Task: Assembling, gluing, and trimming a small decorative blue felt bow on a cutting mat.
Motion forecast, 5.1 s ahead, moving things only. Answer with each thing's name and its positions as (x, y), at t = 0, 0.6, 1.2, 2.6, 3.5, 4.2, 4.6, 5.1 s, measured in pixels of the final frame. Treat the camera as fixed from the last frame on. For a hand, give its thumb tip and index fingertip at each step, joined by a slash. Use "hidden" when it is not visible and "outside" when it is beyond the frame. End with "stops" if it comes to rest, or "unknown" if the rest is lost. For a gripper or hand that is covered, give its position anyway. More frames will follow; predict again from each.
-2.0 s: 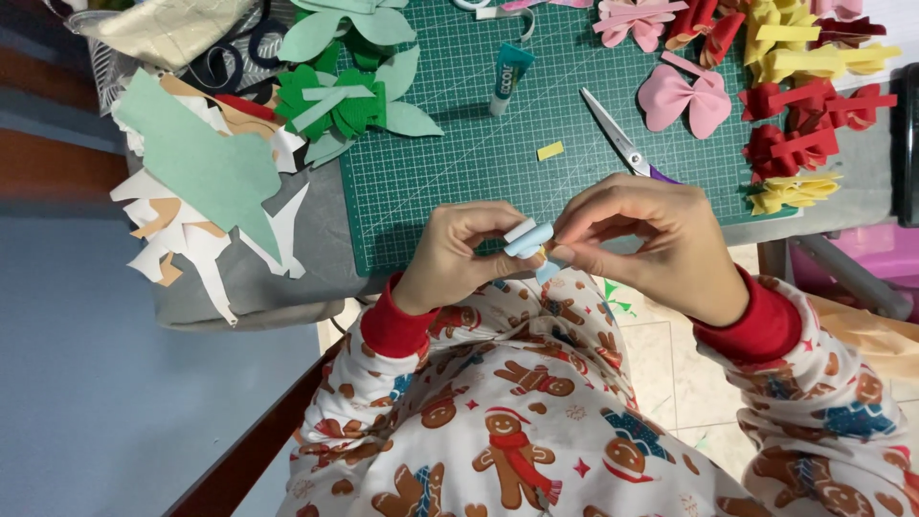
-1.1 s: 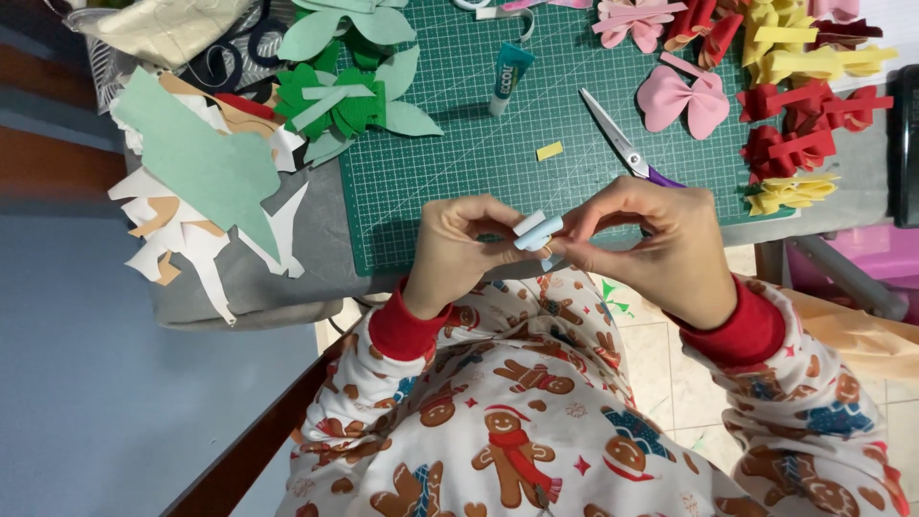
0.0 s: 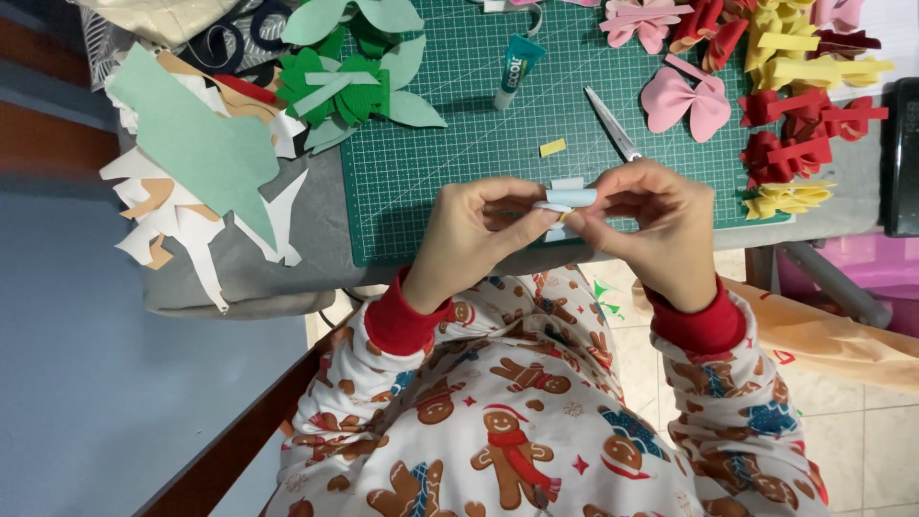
light blue felt bow with yellow center: (566, 207) (573, 207) (583, 205) (585, 208) (577, 241) (579, 247) (573, 241) (568, 238)
left hand: (545, 218)/(549, 197) (557, 215)/(556, 198) (564, 213)/(560, 198) (565, 214)/(569, 197) (564, 248)/(571, 231) (577, 263)/(588, 237) (573, 260)/(581, 225) (569, 258)/(570, 220)
right hand: (578, 219)/(597, 198) (590, 219)/(600, 206) (590, 215)/(608, 200) (594, 218)/(609, 202) (588, 252)/(636, 216) (593, 263)/(633, 242) (598, 259)/(629, 233) (585, 257)/(611, 239)

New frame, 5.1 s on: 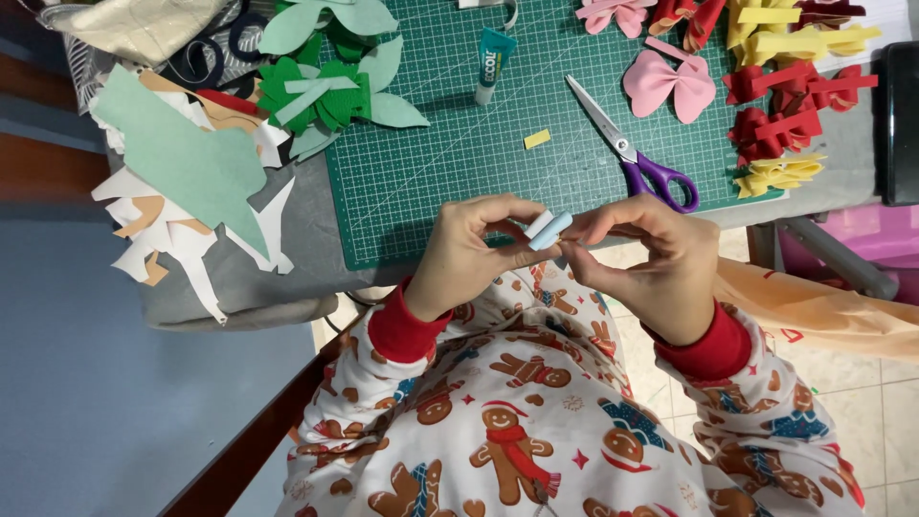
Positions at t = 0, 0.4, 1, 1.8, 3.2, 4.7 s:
light blue felt bow with yellow center: (551, 234) (550, 228) (554, 238) (550, 236) (513, 210) (499, 204)
teal glue tube: (491, 60) (491, 60) (491, 60) (491, 60) (491, 60) (525, 44)
left hand: (554, 253)/(553, 216) (551, 246)/(557, 217) (555, 255)/(560, 225) (551, 254)/(553, 228) (517, 225)/(521, 203) (502, 216)/(507, 197)
right hand: (570, 252)/(593, 232) (568, 244)/(593, 236) (582, 237)/(595, 217) (570, 243)/(596, 227) (517, 114)/outside (502, 76)/(528, 60)

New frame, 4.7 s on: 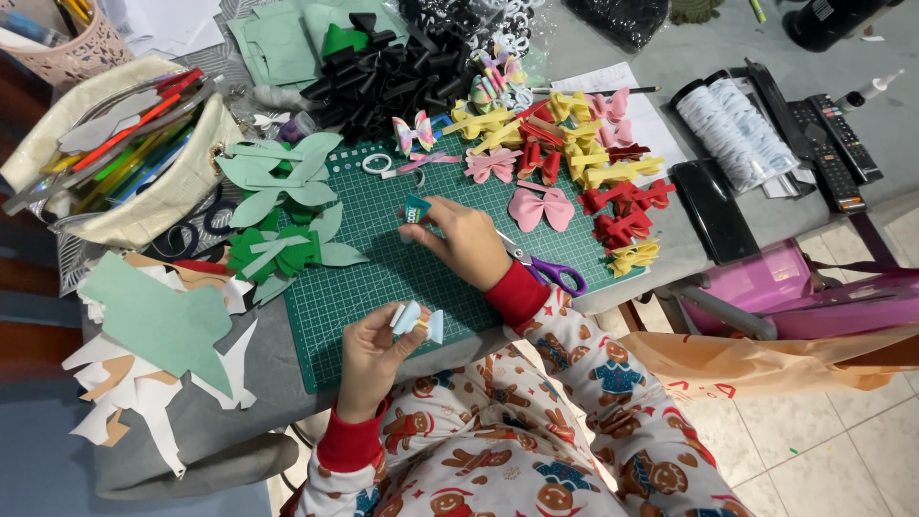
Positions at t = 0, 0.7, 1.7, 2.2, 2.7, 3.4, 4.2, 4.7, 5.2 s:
light blue felt bow with yellow center: (419, 322) (423, 318) (452, 332) (454, 332) (453, 325) (469, 324) (476, 340) stops
teal glue tube: (415, 213) (519, 225) (532, 274) (547, 255) (536, 254) (558, 257) (540, 297) (536, 296) (532, 293)
left hand: (422, 330)/(425, 316) (428, 318)/(414, 307) (458, 334)/(456, 329) (461, 335)/(458, 332) (460, 330)/(457, 326) (475, 341)/(472, 336) (483, 348)/(479, 353) stops
right hand: (404, 233)/(421, 222) (521, 227)/(526, 199) (570, 253)/(556, 255) (598, 224)/(585, 226) (587, 224)/(574, 223) (591, 225)/(573, 220) (569, 282)/(568, 282) (555, 286)/(557, 285) (548, 286)/(550, 285)

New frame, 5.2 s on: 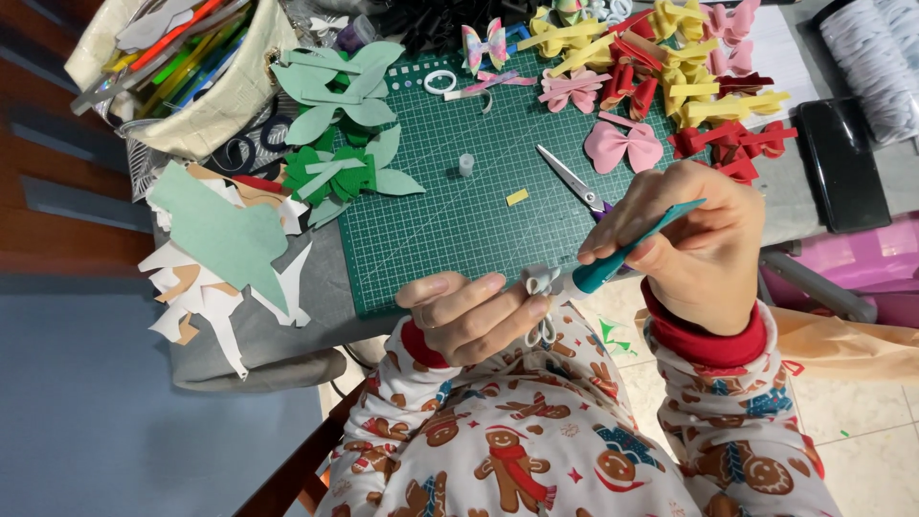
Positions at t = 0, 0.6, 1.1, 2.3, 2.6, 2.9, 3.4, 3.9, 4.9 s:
light blue felt bow with yellow center: (541, 299) (543, 300) (542, 300) (516, 299) (416, 245) (444, 244) (470, 261) (482, 271) (487, 282)
teal glue tube: (620, 254) (618, 252) (627, 259) (617, 219) (521, 140) (480, 142) (474, 152) (462, 150) (462, 150)
left hand: (544, 304)/(543, 311) (545, 304)/(544, 311) (550, 302)/(542, 316) (531, 310)/(510, 304) (425, 249)/(419, 239) (446, 252)/(449, 244) (476, 272)/(473, 256) (489, 282)/(488, 268) (496, 290)/(494, 274)
right hand: (641, 246)/(640, 241) (637, 241)/(640, 235) (651, 248)/(649, 246) (644, 196)/(642, 193) (539, 136)/(549, 137) (492, 139)/(502, 124) (482, 163)/(489, 141) (539, 209)/(532, 189) (505, 295)/(519, 272)

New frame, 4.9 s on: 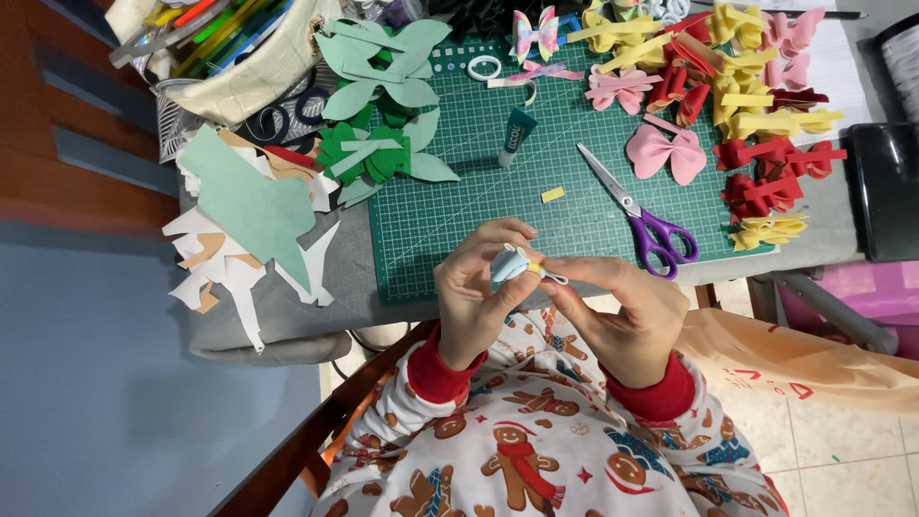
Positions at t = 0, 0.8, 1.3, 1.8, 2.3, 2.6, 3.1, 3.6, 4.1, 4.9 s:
light blue felt bow with yellow center: (527, 267) (520, 261) (520, 229) stops
left hand: (535, 276)/(534, 260) (526, 268)/(529, 252) (521, 236)/(527, 221) (525, 236)/(531, 224) (522, 228)/(528, 222) stops
right hand: (544, 282)/(562, 260) (572, 268)/(593, 236) (555, 180)/(563, 169) (552, 185)/(554, 172) (547, 191)/(553, 179) (550, 196)/(548, 179) (551, 195)/(544, 172) (547, 197)/(545, 187) stops

